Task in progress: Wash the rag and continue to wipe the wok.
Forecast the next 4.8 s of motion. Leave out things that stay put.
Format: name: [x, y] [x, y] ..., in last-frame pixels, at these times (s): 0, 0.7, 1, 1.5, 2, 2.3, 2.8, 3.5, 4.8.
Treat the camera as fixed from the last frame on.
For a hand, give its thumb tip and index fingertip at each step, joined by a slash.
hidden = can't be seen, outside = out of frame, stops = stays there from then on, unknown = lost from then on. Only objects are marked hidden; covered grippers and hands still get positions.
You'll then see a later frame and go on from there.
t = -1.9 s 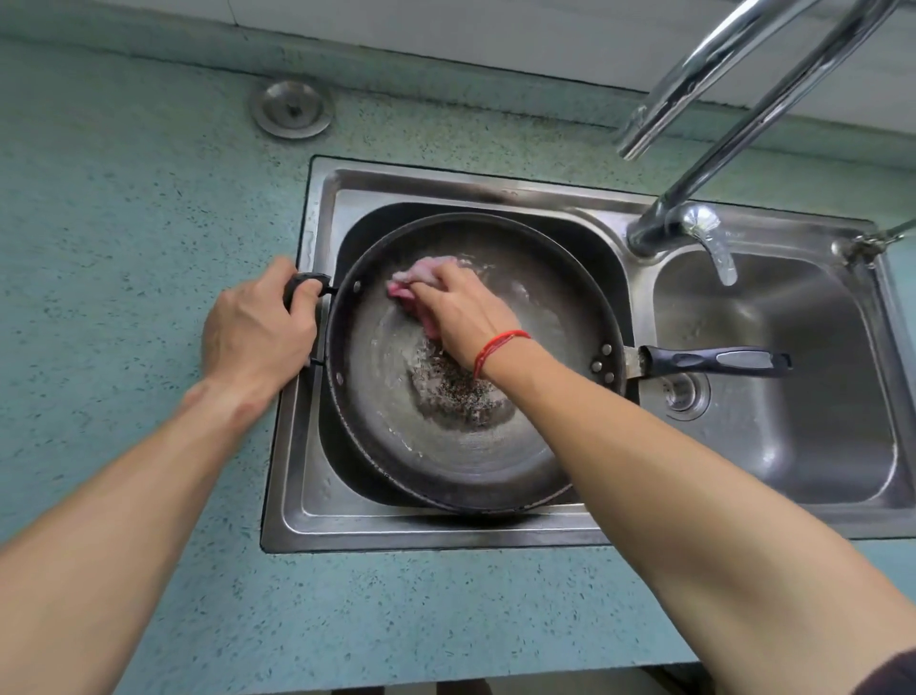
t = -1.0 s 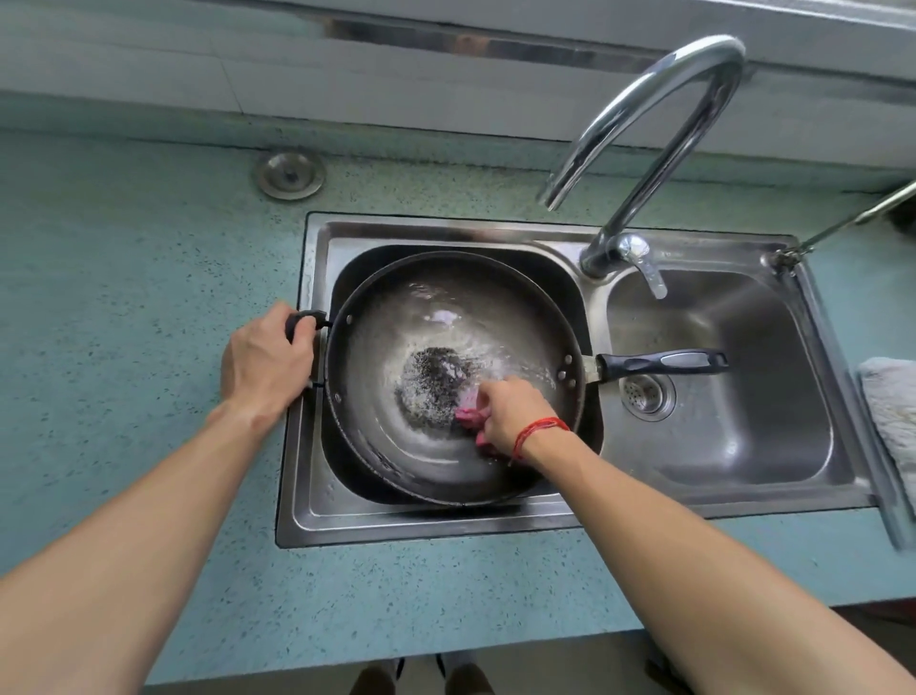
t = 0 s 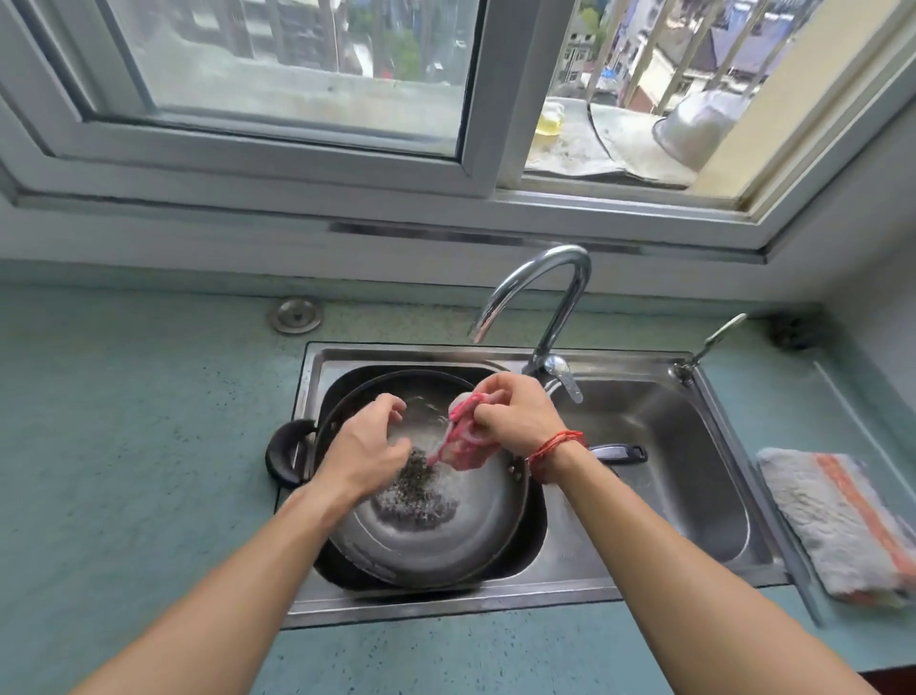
pink and white rag: [467, 434] [463, 407] [453, 403] [449, 408] [440, 429] [440, 443] [428, 449] [437, 424] [427, 443]
left hand: [405, 436]/[406, 410] [428, 397]/[441, 404] [435, 368]/[460, 391] [431, 437]/[451, 406] [415, 449]/[440, 402] [430, 454]/[449, 405] [417, 451]/[424, 448] [426, 458]/[432, 411] [431, 481]/[416, 465]
right hand: [487, 415]/[470, 407] [497, 379]/[486, 362] [469, 407]/[460, 385] [441, 437]/[455, 386] [432, 477]/[437, 463] [423, 485]/[441, 457] [434, 457]/[446, 458] [442, 447]/[450, 423] [427, 447]/[433, 438]

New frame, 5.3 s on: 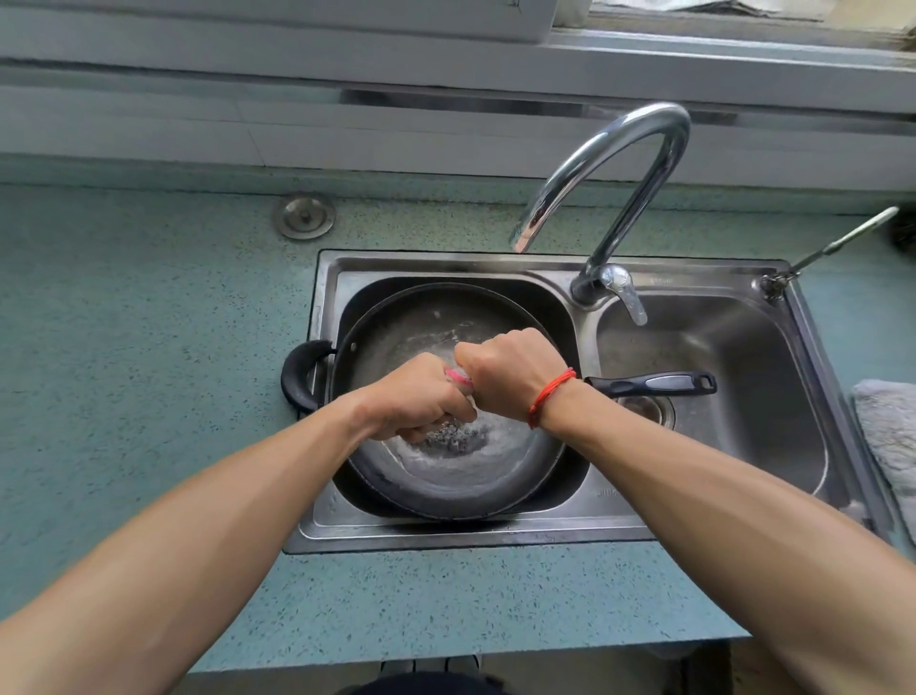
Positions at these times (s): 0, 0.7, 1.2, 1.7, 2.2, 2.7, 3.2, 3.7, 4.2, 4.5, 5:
black wok with two handles: [449, 400] [449, 400] [449, 400] [449, 400] [449, 400] [453, 402] [452, 401] [455, 373] [462, 332] [470, 306] [462, 272]
pink and white rag: [457, 378] [467, 386] [452, 381] [429, 373] [322, 344] [264, 354] [271, 353] [260, 323] [256, 273] [257, 266] [239, 254]
left hand: [463, 422]/[444, 399] [472, 402]/[469, 401] [434, 405]/[435, 405] [440, 385]/[429, 387] [336, 354]/[331, 363] [290, 367]/[276, 372] [303, 375]/[286, 386] [296, 347]/[283, 357] [300, 315]/[304, 301] [308, 315]/[303, 312] [296, 297]/[258, 290]
right hand: [465, 379]/[483, 373] [482, 380]/[472, 357] [498, 389]/[485, 351] [494, 370]/[494, 376] [582, 363]/[580, 354] [630, 380]/[630, 411] [618, 378]/[629, 386] [632, 350]/[641, 359] [655, 315]/[665, 324] [672, 287]/[682, 300] [669, 271]/[680, 276]

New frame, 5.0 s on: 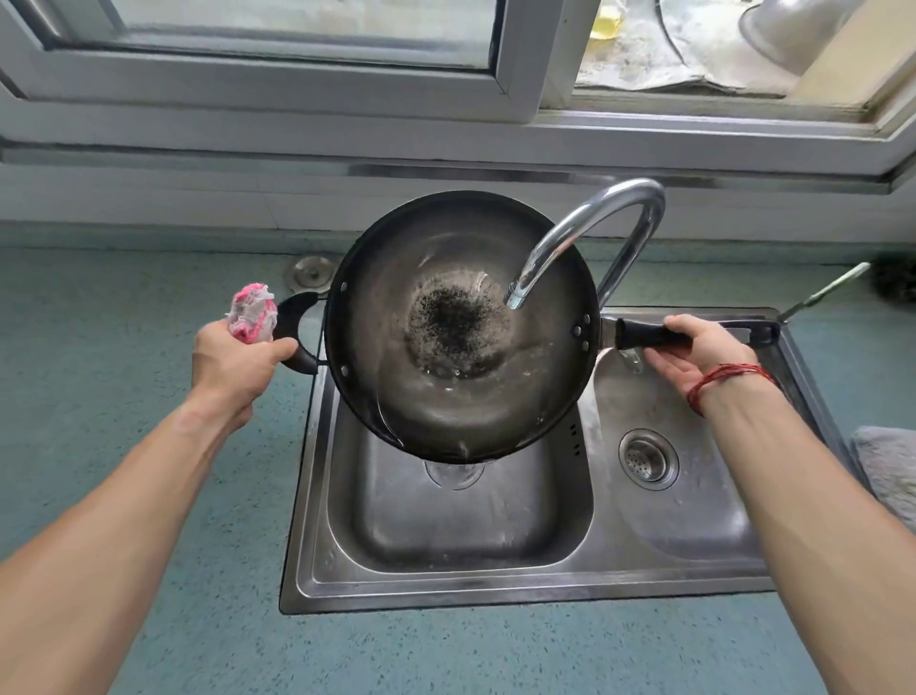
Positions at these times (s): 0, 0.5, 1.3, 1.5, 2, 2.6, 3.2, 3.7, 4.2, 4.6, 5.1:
black wok with two handles: [461, 327] [459, 298] [449, 262] [444, 260] [438, 261] [455, 356] [459, 438] [452, 445] [451, 450] [447, 484] [447, 484]
pink and white rag: [252, 314] [246, 314] [228, 295] [226, 295] [218, 297] [248, 344] [268, 396] [271, 404] [272, 402] [392, 402] [456, 435]
left hand: [303, 352]/[268, 347] [299, 341]/[273, 327] [288, 311]/[249, 285] [285, 311]/[249, 288] [276, 309]/[236, 280] [294, 367]/[271, 369] [302, 412]/[293, 419] [300, 420]/[288, 424] [311, 418]/[295, 423] [427, 436]/[402, 422] [476, 457]/[444, 390]
right hand: [658, 323]/[669, 328] [664, 310]/[667, 310] [656, 291]/[656, 283] [652, 290]/[653, 280] [643, 291]/[645, 280] [650, 347]/[660, 352] [633, 415]/[646, 416] [614, 423]/[627, 426] [610, 431]/[621, 436] [515, 405]/[517, 406] [443, 441]/[462, 418]

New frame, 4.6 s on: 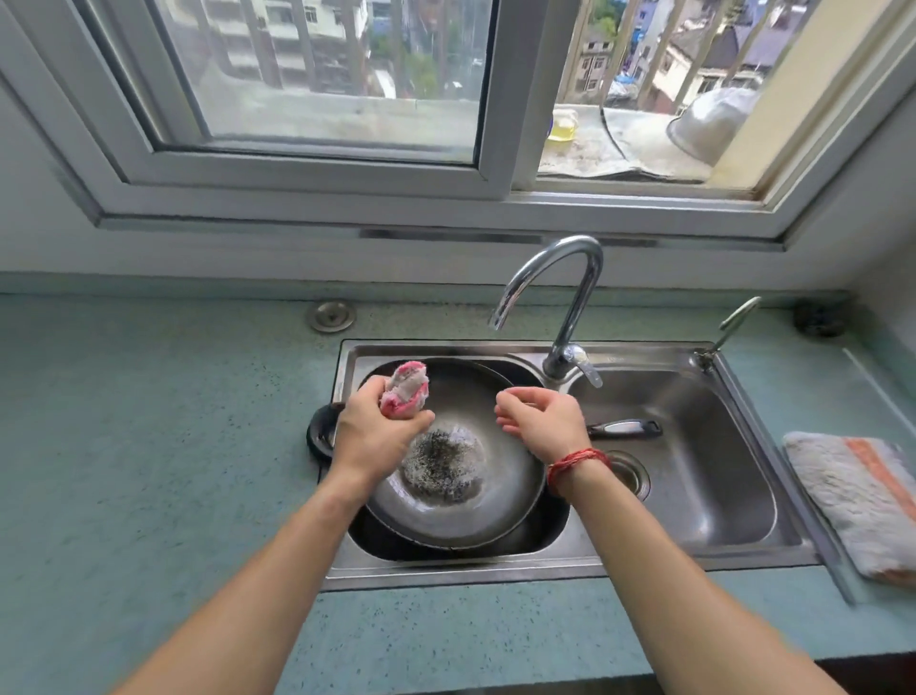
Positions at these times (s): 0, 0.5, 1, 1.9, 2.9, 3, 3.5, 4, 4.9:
pink and white rag: [405, 390] [454, 400] [460, 381] [452, 387] [467, 394] [465, 399] [456, 401] [443, 414] [471, 426]
left hand: [431, 416]/[412, 405] [468, 418]/[445, 371] [452, 371]/[445, 365] [416, 358]/[433, 354] [442, 355]/[436, 369] [443, 360]/[437, 371] [403, 374]/[420, 384] [403, 371]/[410, 372] [415, 417]/[413, 408]
right hand: [497, 396]/[499, 397] [445, 398]/[458, 390] [467, 423]/[488, 373] [476, 369]/[470, 383] [483, 370]/[475, 380] [464, 408]/[466, 401] [483, 371]/[498, 370] [494, 416]/[478, 392] [519, 383]/[502, 397]

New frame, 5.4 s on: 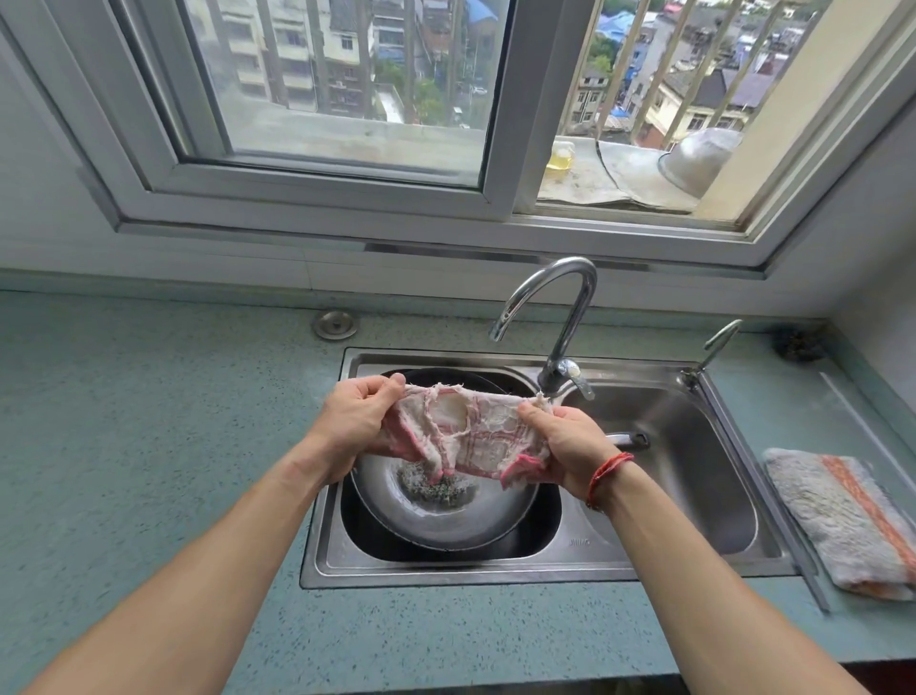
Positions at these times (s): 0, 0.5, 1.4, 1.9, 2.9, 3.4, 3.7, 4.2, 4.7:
pink and white rag: [467, 431] [475, 441] [432, 457] [420, 479] [442, 507] [428, 426] [483, 464] [397, 497] [460, 416]
left hand: [406, 380]/[415, 406] [446, 390]/[476, 432] [329, 412]/[316, 410] [332, 412]/[332, 411] [336, 411]/[332, 418] stops
right hand: [514, 407]/[505, 426] [446, 462]/[450, 435] [444, 490]/[429, 466] [421, 488]/[417, 477] [448, 510]/[441, 503] [433, 437]/[430, 428] [481, 469]/[475, 455] [404, 506]/[400, 506] [465, 426]/[457, 413]

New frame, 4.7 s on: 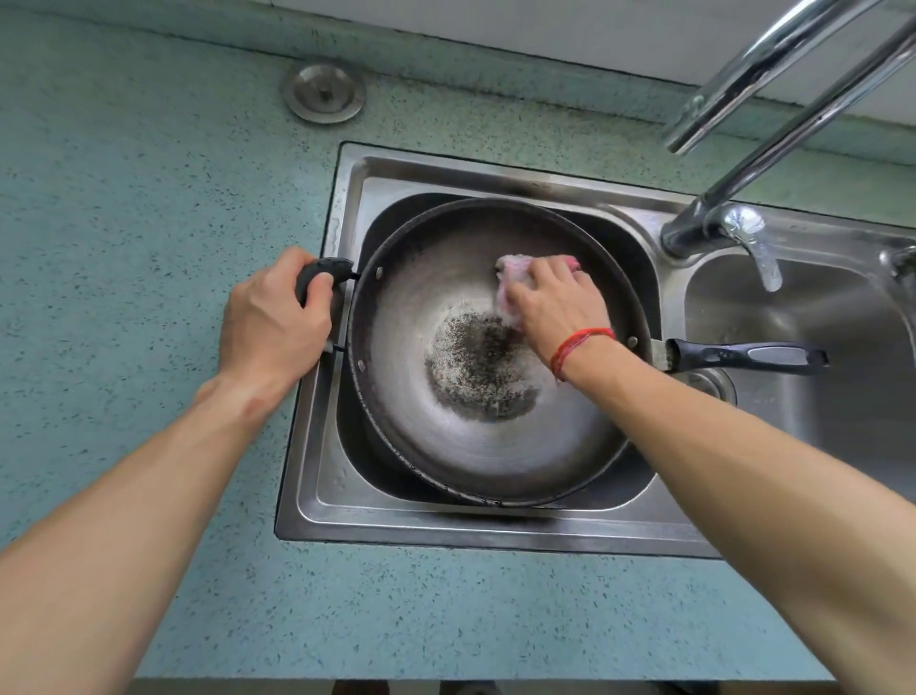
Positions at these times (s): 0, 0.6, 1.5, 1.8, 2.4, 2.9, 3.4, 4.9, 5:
pink and white rag: [525, 284] [482, 454] [546, 282] [569, 414] [386, 362] [512, 265] [530, 437] [485, 501] [542, 493]
right hand: [532, 303]/[520, 278] [496, 467]/[469, 450] [553, 302]/[555, 291] [571, 403]/[571, 382] [401, 377]/[392, 377] [523, 276]/[528, 267] [532, 456]/[529, 442] [487, 527]/[485, 507] [558, 516]/[548, 504]

